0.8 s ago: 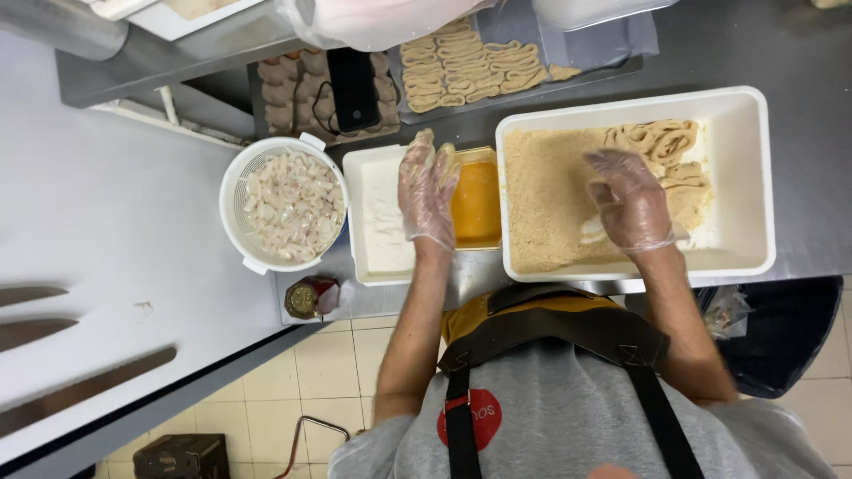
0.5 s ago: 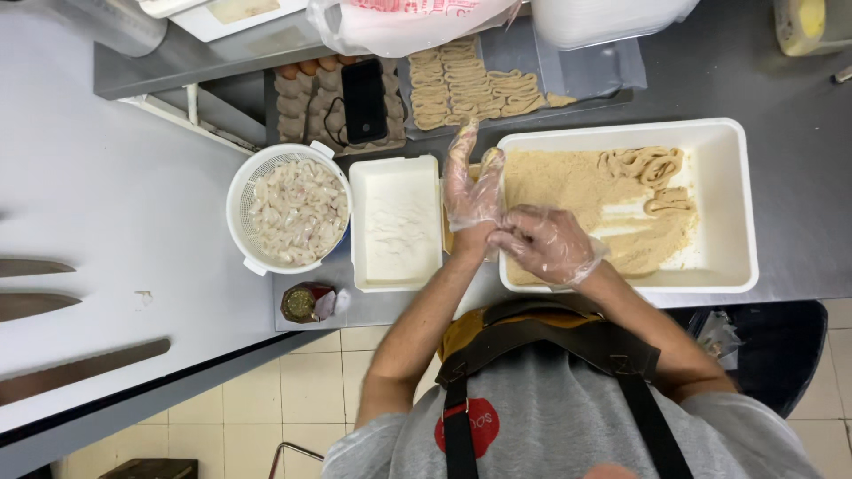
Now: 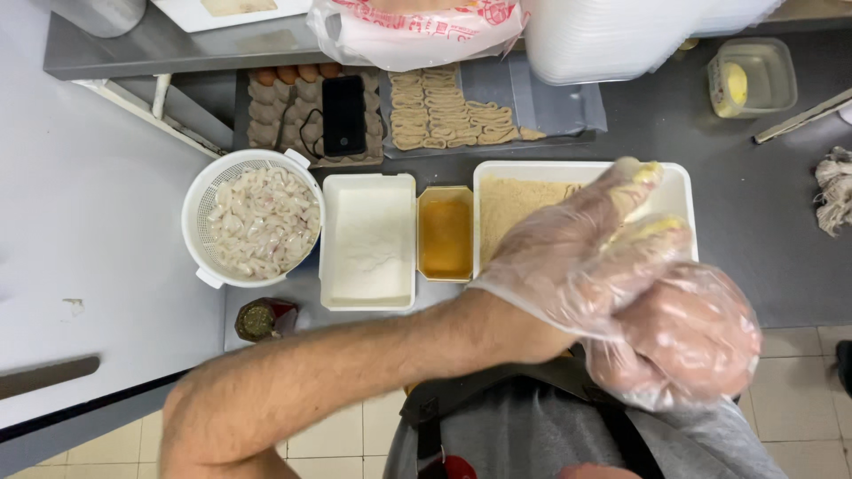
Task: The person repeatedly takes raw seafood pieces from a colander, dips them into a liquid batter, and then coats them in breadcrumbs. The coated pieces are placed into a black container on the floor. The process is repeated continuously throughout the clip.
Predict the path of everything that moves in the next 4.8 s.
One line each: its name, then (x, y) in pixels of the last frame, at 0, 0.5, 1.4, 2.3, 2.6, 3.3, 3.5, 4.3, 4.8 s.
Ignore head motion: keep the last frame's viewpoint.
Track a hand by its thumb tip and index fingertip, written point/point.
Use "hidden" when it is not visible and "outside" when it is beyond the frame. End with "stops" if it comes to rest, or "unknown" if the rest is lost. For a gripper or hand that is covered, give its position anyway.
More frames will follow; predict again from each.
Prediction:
clear plastic glove: (572, 259) (448, 233) (434, 258) (444, 253) (429, 253) (435, 249) (441, 248) (436, 241) (462, 239)
left hand: (636, 271)/(668, 204) (444, 168)/(501, 159) (397, 238)/(465, 206) (475, 248)/(503, 210) (446, 241)/(462, 201) (459, 237)/(458, 205) (459, 237)/(467, 203) (450, 248)/(463, 217) (424, 262)/(421, 222)
right hand: (637, 343)/(625, 333) (541, 237)/(549, 229) (527, 202)/(528, 211) (520, 204)/(519, 211) (516, 222)/(510, 198) (495, 229)/(493, 209) (502, 225)/(505, 222) (520, 207)/(521, 206) (546, 196)/(537, 197)

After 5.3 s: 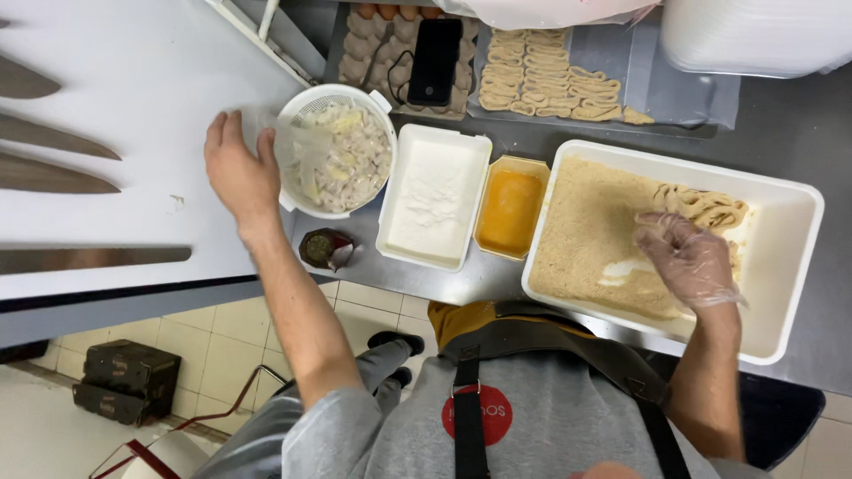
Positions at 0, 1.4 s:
dark cup of green herbs: (319, 247) (448, 231)
clear plastic glove: (309, 144) (346, 153)
left hand: (267, 135)/(232, 117) (474, 247)/(425, 196)

